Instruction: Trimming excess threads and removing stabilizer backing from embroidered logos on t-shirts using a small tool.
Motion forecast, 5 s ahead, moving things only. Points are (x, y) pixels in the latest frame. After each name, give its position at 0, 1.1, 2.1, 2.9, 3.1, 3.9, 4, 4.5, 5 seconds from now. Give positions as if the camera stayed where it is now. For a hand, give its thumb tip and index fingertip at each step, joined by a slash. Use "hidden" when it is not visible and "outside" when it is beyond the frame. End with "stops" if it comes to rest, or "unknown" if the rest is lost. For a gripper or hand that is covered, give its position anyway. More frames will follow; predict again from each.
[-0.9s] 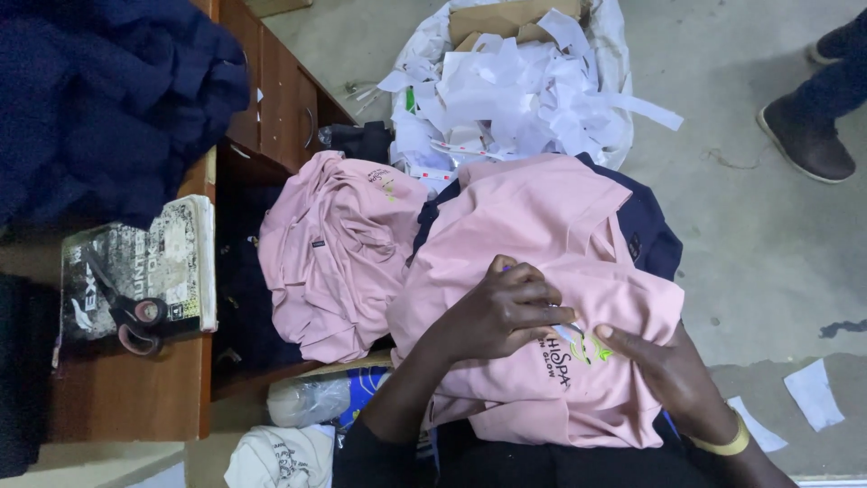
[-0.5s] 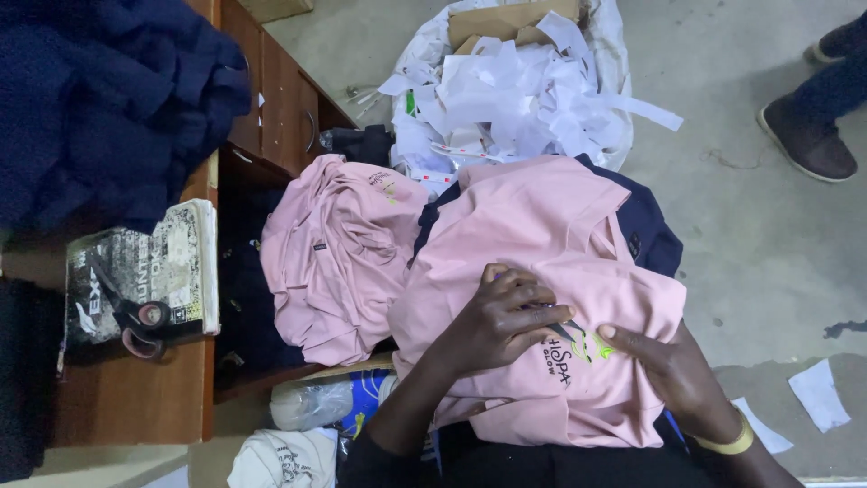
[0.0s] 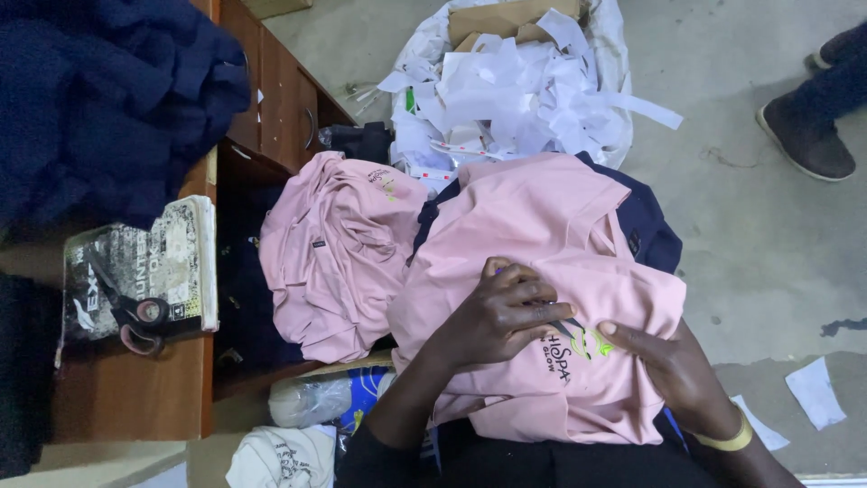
right hand: (617, 337)/(594, 311) (622, 349)/(601, 329) (635, 341)/(603, 323) (632, 342)/(604, 324) (633, 343)/(605, 325) (637, 342)/(606, 325) (631, 345)/(605, 326) (612, 345)/(593, 315) (592, 322)/(580, 283)

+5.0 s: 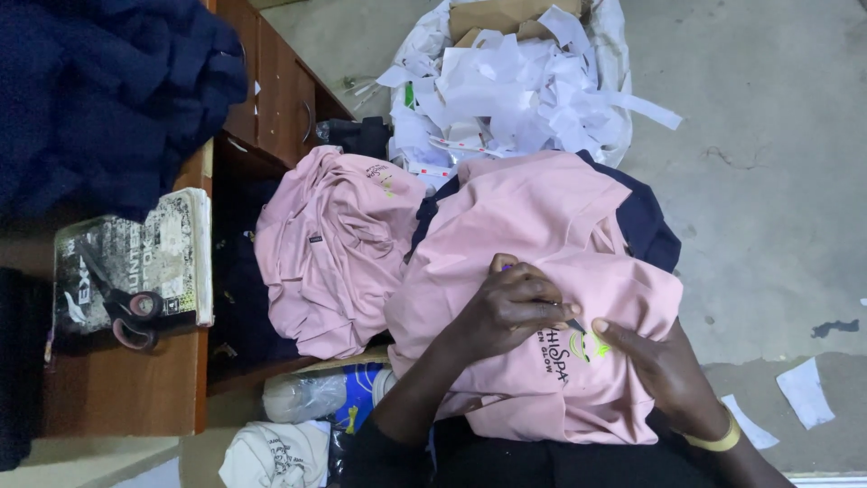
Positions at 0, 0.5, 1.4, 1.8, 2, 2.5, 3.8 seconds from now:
left hand: (564, 320)/(568, 317) (567, 320)/(577, 310) (562, 340)/(580, 325) (565, 345)/(583, 324) (563, 347)/(584, 324) (571, 331)/(579, 330) (570, 334)/(581, 329)
right hand: (592, 321)/(580, 282) (597, 324)/(588, 284) (598, 322)/(596, 267) (598, 320)/(598, 262) (597, 322)/(589, 273) (588, 322)/(584, 277) (590, 324)/(581, 282)

